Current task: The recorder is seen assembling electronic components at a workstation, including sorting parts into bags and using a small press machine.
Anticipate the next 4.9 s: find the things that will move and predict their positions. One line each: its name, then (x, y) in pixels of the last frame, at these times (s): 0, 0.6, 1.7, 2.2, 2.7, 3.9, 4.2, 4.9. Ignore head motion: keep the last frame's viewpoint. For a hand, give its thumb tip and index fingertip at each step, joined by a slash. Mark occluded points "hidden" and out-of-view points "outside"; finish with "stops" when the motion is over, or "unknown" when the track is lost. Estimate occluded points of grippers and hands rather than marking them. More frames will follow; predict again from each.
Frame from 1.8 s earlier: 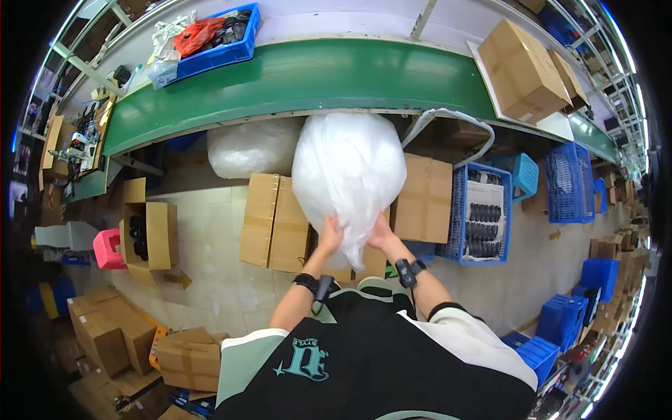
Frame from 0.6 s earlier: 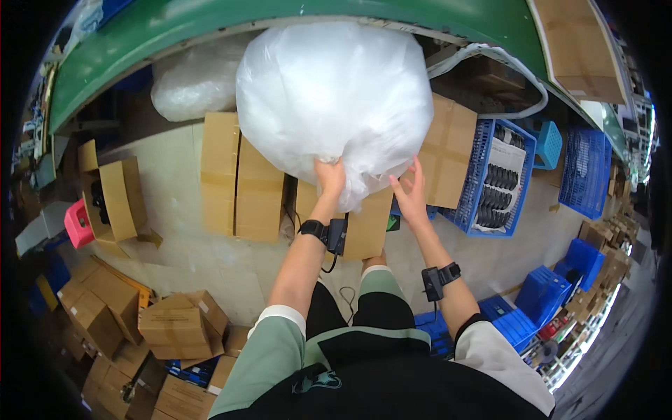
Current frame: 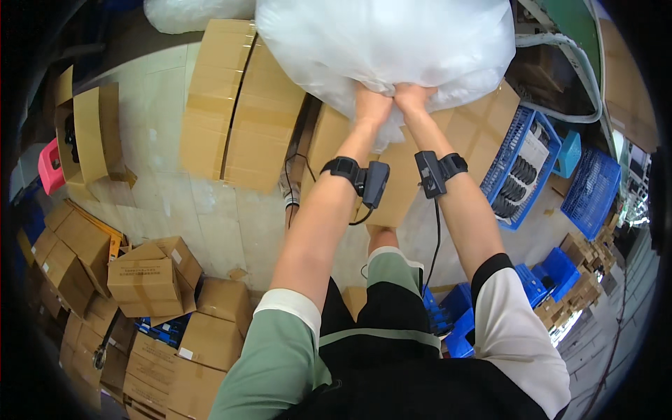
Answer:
large white plastic bag: (383, 44) (393, 43) (373, 13) stops
left hand: (396, 83)/(384, 66) (383, 121)/(393, 86) (248, 326)/(251, 320) (172, 294)/(178, 293) (146, 310)/(150, 307) (51, 260)/(51, 260) (37, 242)/(37, 242) unknown
right hand: (390, 75)/(422, 64) (408, 83)/(434, 73) (344, 251)/(346, 237) (231, 245)/(241, 235) (161, 192)/(174, 190) (60, 197)/(64, 196) (54, 192)/(58, 192) (48, 229)/(52, 230)

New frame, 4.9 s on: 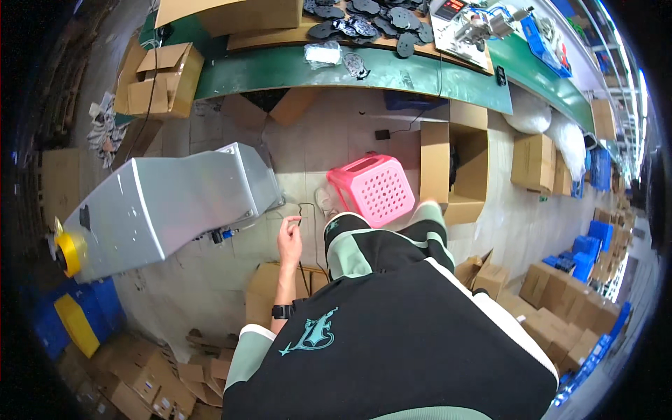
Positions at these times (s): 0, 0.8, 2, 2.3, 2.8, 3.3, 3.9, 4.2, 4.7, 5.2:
pink plastic stool: (374, 190) (374, 190) (374, 190) (374, 190) (357, 164) (371, 158) (380, 141) (386, 129) stops
black plastic plate: (406, 44) (406, 44) (406, 44) (406, 44) (406, 44) (406, 44) (400, 45) (398, 41) (439, 61) (470, 50)
black plastic plate: (355, 65) (355, 65) (355, 65) (355, 65) (355, 65) (355, 65) (357, 70) (367, 75) (417, 39) (420, 38)
left hand: (294, 227)/(299, 220) (283, 197)/(288, 192) (317, 250)/(319, 261) (322, 219)/(325, 228) (334, 194)/(336, 193) (336, 168)/(334, 172) (367, 90)/(365, 75) (362, 90)/(369, 82) (417, 44)/(424, 39) (415, 46)/(424, 40)
right hand: (442, 270)/(439, 272) (434, 214)/(432, 213) (445, 201)/(442, 204) (431, 192)/(430, 197) (399, 176)/(395, 184) (414, 190)/(413, 196) (396, 53)/(404, 33) (391, 51)/(403, 29) (439, 65)/(442, 59) (472, 58)/(472, 52)

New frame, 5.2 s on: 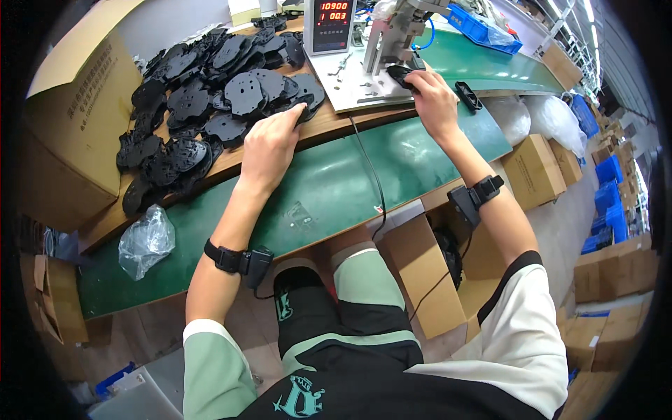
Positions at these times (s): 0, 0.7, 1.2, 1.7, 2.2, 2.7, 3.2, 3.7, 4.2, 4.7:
black plastic plate: (403, 78) hidden hidden (398, 78) (392, 82) (400, 79) (397, 83) stops
black plastic plate: (297, 108) (294, 125) (296, 125) (305, 120) (306, 120) (309, 122) (308, 122) stops
left hand: (295, 131)/(304, 107) (294, 136)/(306, 115) (294, 139)/(307, 118) (300, 146)/(314, 123) (304, 146)/(315, 124) (306, 147)/(318, 125) (304, 150)/(317, 126) (295, 149)/(310, 122) stops
right hand: (413, 91)/(407, 80) (406, 88)/(397, 79) (401, 86)/(394, 81) (413, 93)/(402, 80) (403, 96)/(390, 76) (411, 91)/(398, 72) (411, 96)/(394, 81) (404, 103)/(390, 84) stops

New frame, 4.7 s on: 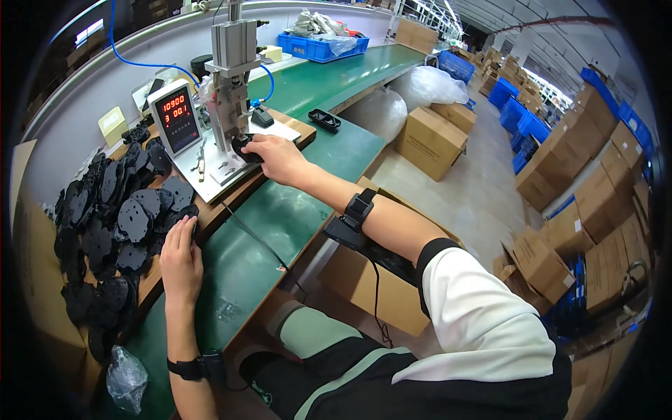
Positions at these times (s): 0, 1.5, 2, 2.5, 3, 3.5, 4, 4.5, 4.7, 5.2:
black plastic plate: (248, 148) (279, 216) stops
black plastic plate: (187, 222) (196, 229) (209, 222) (257, 157) (250, 147) (249, 147) (261, 139) (295, 192) stops
black plastic plate: hidden hidden hidden (135, 246) (151, 217) (153, 214) (168, 226) (211, 226) (215, 220) (250, 144)
left hand: (189, 248)/(190, 219) (196, 242)/(194, 217) (195, 236)/(190, 218) (152, 234)/(141, 220) (153, 234)/(144, 220) (157, 235)/(152, 219) (168, 240)/(163, 219) (198, 243)/(202, 217) (202, 239)/(194, 215) (161, 238)/(150, 227)
right hand: (263, 161)/(247, 153) (289, 224)/(277, 207) (233, 225)/(210, 213) (274, 163)/(256, 152) (268, 154)/(250, 145) (272, 152)/(250, 147) (275, 145)/(256, 139) (255, 235)/(232, 202) (230, 226)/(211, 212) (267, 150)/(251, 144)

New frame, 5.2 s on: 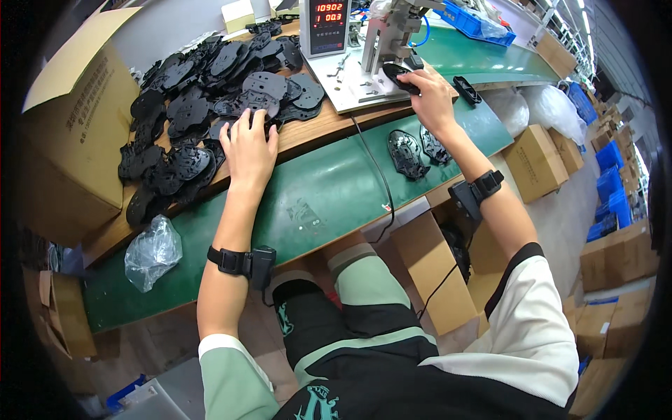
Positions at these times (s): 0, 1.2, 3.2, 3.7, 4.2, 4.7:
black plastic plate: (406, 153) (406, 153) (404, 174) (440, 129) (480, 231) hidden
black plastic plate: (434, 145) (434, 145) (431, 158) (441, 129) (480, 231) hidden
black plastic plate: (401, 78) (398, 81) (420, 169) (438, 127) (480, 231) hidden
black plastic plate: (231, 130) (267, 124) (322, 128) (321, 132) (323, 137) (333, 143)
left hand: (269, 127)/(261, 112) (270, 130)/(263, 103) (300, 145)/(314, 116) (293, 148)/(308, 121) (304, 152)/(315, 129) (321, 162)/(330, 139)
right hand: (415, 91)/(401, 78) (415, 95)/(399, 81) (419, 194)/(411, 173) (443, 140)/(448, 120) (480, 231)/(487, 227) (412, 213)/(414, 183)

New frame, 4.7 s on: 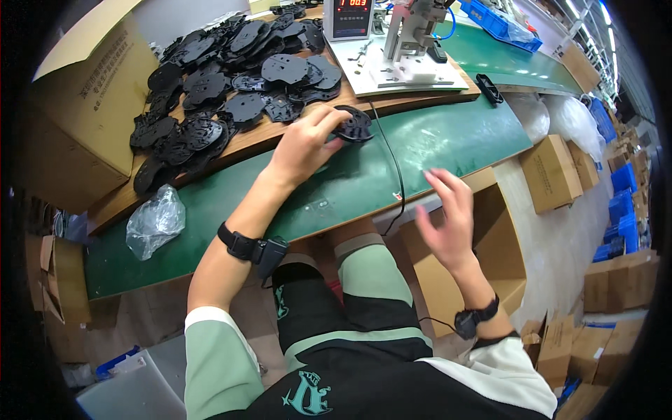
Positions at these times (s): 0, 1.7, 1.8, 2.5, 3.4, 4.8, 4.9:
black plastic plate: (351, 124) (425, 69) (425, 69) (426, 70) (427, 70) (461, 255) (464, 250)
black plastic plate: (244, 107) (344, 106) (344, 105) (337, 106) (334, 109) (422, 65) (427, 65)
left hand: (337, 143)/(348, 120) (332, 131)/(353, 116) (336, 135)/(356, 118) (334, 133)/(346, 105) (331, 135)/(340, 108) (420, 84)/(430, 75) (425, 85)/(434, 75)
right hand: (426, 206)/(430, 174) (446, 85)/(429, 70) (446, 85)/(430, 71) (442, 87)/(430, 73) (438, 85)/(430, 70) (457, 256)/(459, 250) (461, 250)/(466, 243)

